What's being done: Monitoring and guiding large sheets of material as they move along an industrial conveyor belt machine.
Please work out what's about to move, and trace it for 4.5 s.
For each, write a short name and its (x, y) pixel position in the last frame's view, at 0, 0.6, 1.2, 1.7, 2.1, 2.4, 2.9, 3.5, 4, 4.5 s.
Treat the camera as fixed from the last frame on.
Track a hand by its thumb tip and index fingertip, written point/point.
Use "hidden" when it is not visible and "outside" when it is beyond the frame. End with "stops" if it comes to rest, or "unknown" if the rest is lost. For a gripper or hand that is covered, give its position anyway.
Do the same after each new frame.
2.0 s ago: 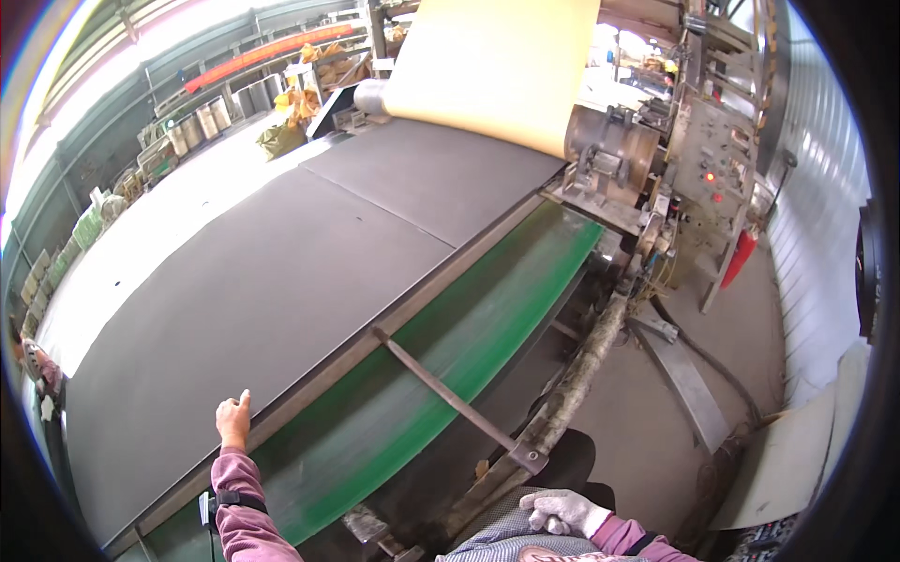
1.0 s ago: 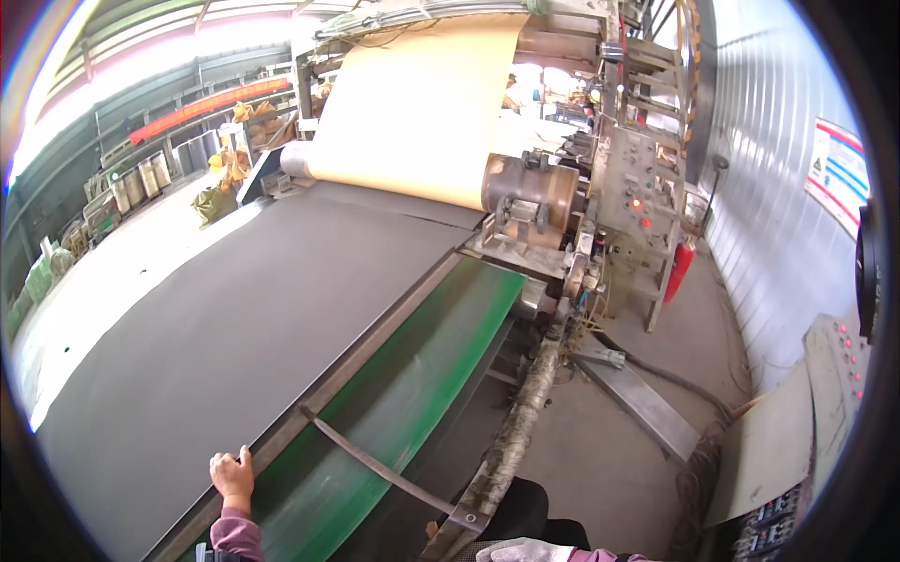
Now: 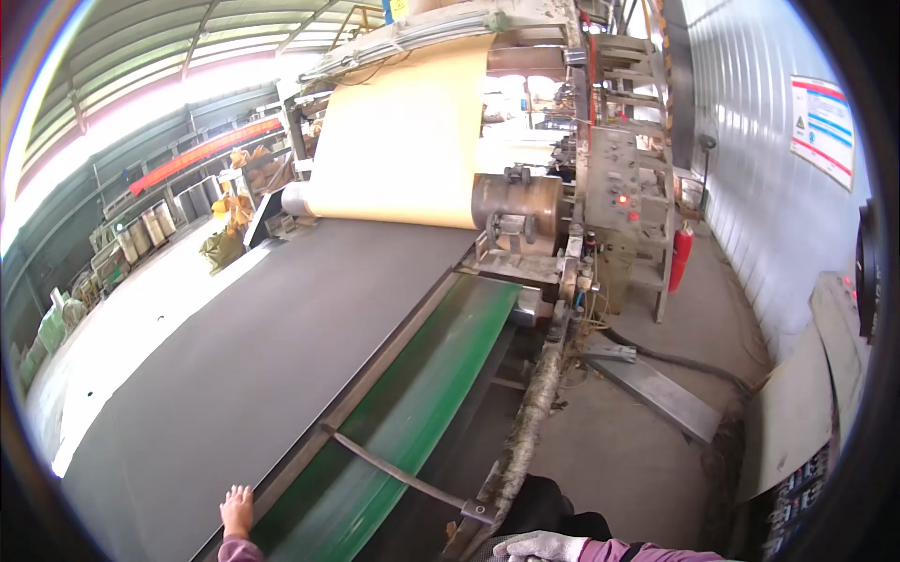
large dark gray sheet: (274, 337) (320, 319) (254, 345) (288, 319) (288, 319) (288, 319) (288, 319) hidden hidden hidden
large dark gray sheet: hidden (139, 464) (139, 464) (182, 428) (202, 415) (226, 387) (253, 365) (272, 348) (273, 343) (289, 335)
left hand: (248, 497)/(247, 488) (228, 484)/(229, 501) (317, 427)/(308, 434) (195, 519)/(197, 537) (230, 487)/(232, 507) (191, 518)/(195, 529) (264, 478)/(258, 493) (332, 401)/(319, 405) (251, 497)/(241, 501) (251, 473)/(250, 487)

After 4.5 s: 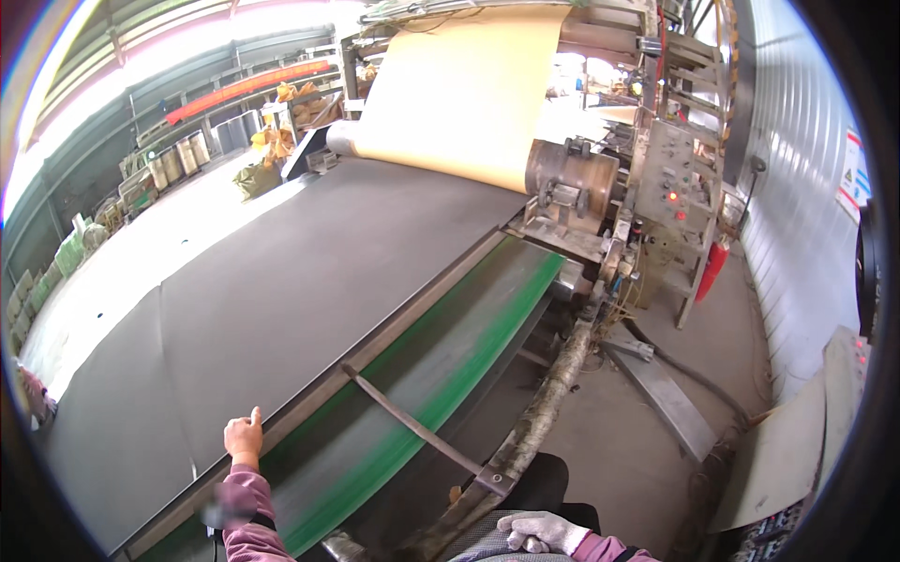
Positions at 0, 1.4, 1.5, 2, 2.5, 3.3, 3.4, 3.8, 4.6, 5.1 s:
large dark gray sheet: (323, 267) (398, 219) (398, 219) (398, 219) (398, 219) hidden hidden hidden hidden hidden
large dark gray sheet: (112, 414) (197, 341) (204, 339) (247, 308) (295, 278) (296, 275) (297, 276) (300, 278) (318, 274) (370, 237)
large dark gray sheet: hidden hidden hidden hidden (76, 413) (76, 413) (76, 413) (76, 413) (76, 413) (180, 372)
left hand: (256, 410)/(251, 424) (236, 433)/(231, 445) (246, 423)/(243, 434) (212, 457)/(191, 457) (293, 388)/(275, 397) (251, 421)/(245, 437) (270, 408)/(259, 423) (226, 430)/(225, 448) (340, 355)/(327, 346) (192, 457)/(191, 474)

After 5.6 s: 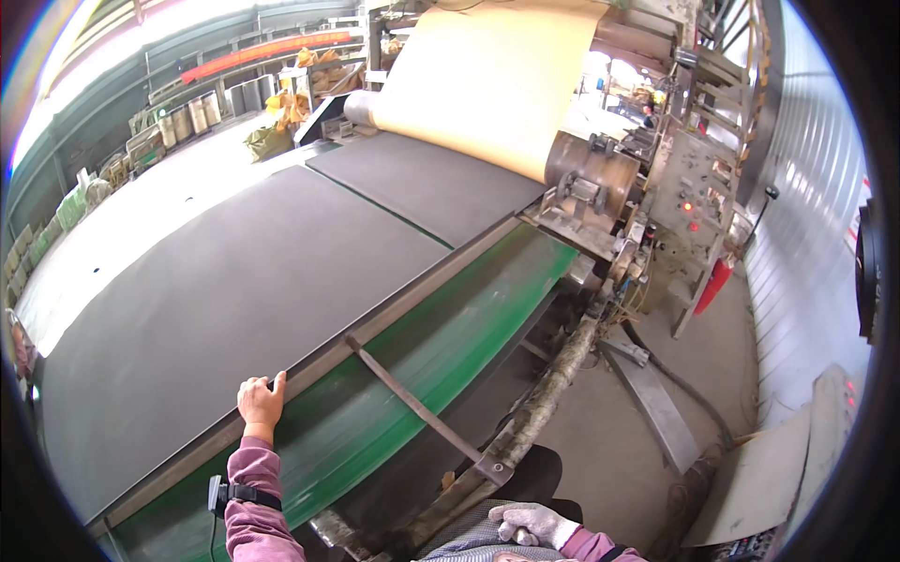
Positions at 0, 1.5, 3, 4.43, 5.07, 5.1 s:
large dark gray sheet: (232, 295) (311, 260) (365, 221) (455, 164) hidden hidden
large dark gray sheet: hidden (48, 402) (48, 402) (256, 271) (311, 239) (311, 240)
left hand: (281, 375)/(266, 384) (221, 407)/(219, 403) (346, 343)/(329, 334) (194, 405)/(193, 424) (302, 339)/(302, 348) (298, 336)/(301, 346)

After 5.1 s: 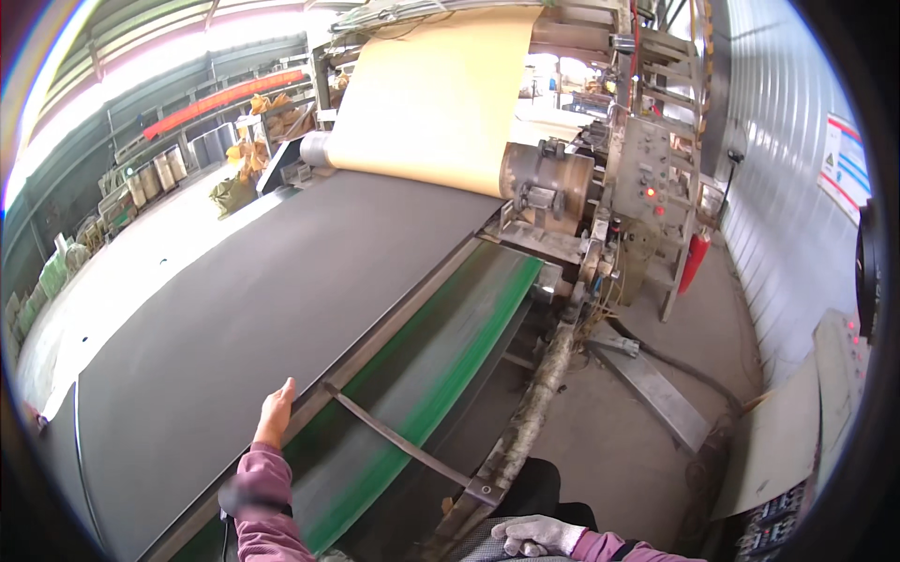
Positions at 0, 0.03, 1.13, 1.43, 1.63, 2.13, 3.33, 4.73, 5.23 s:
large dark gray sheet: (274, 295) (274, 296) (306, 289) (322, 288) (312, 278) (329, 263) (329, 263) hidden hidden
large dark gray sheet: hidden hidden hidden hidden hidden (150, 401) (250, 329) (255, 297) (301, 282)
left hand: (285, 389)/(288, 398) (281, 387)/(287, 395) (232, 450)/(231, 462) (289, 409)/(283, 419) (311, 384)/(308, 389) (212, 466)/(194, 467) (249, 442)/(244, 459) (295, 400)/(284, 419) (253, 441)/(248, 453)

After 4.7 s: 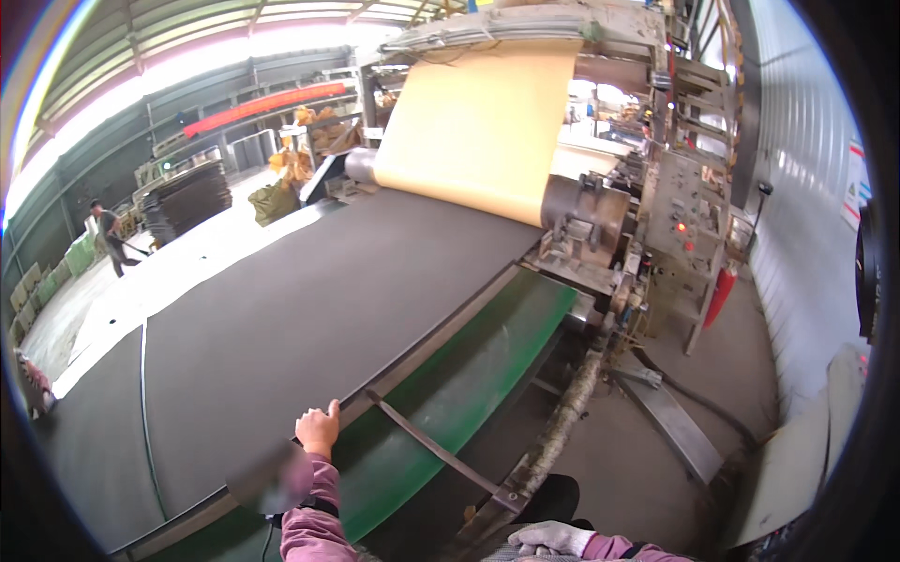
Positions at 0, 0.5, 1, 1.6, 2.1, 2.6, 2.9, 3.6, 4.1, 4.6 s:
large dark gray sheet: (316, 302) (365, 292) (374, 287) (461, 216) (461, 216) (461, 216) (461, 216) hidden hidden hidden
large dark gray sheet: (98, 443) (98, 443) (98, 443) (194, 380) (258, 332) (309, 314) (316, 304) (320, 309) (348, 296) (357, 291)
left hand: (334, 402)/(319, 419) (287, 437)/(280, 447) (390, 369)/(375, 378) (233, 471)/(218, 471) (265, 442)/(261, 444) (267, 445)/(262, 462) (329, 404)/(309, 419) (264, 450)/(259, 464) (317, 411)/(307, 421) (307, 423)/(294, 436)

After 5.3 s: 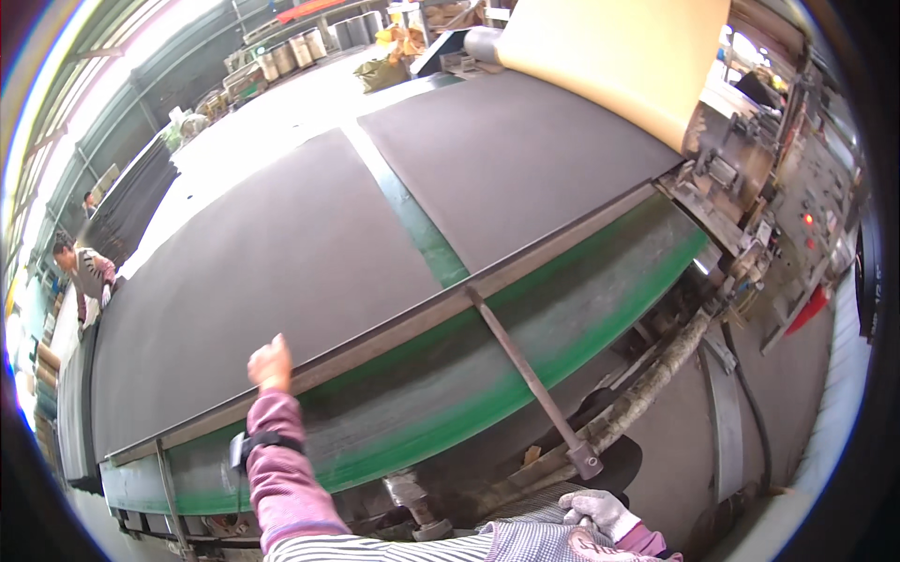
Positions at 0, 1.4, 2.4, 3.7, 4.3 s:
large dark gray sheet: (253, 274) (440, 194) (373, 219) (489, 172) (544, 143)
large dark gray sheet: hidden hidden (116, 359) (116, 359) (304, 251)
left hand: (279, 340)/(274, 350) (387, 319)/(366, 332) (371, 322)/(355, 339) (449, 283)/(442, 291) (298, 350)/(292, 367)

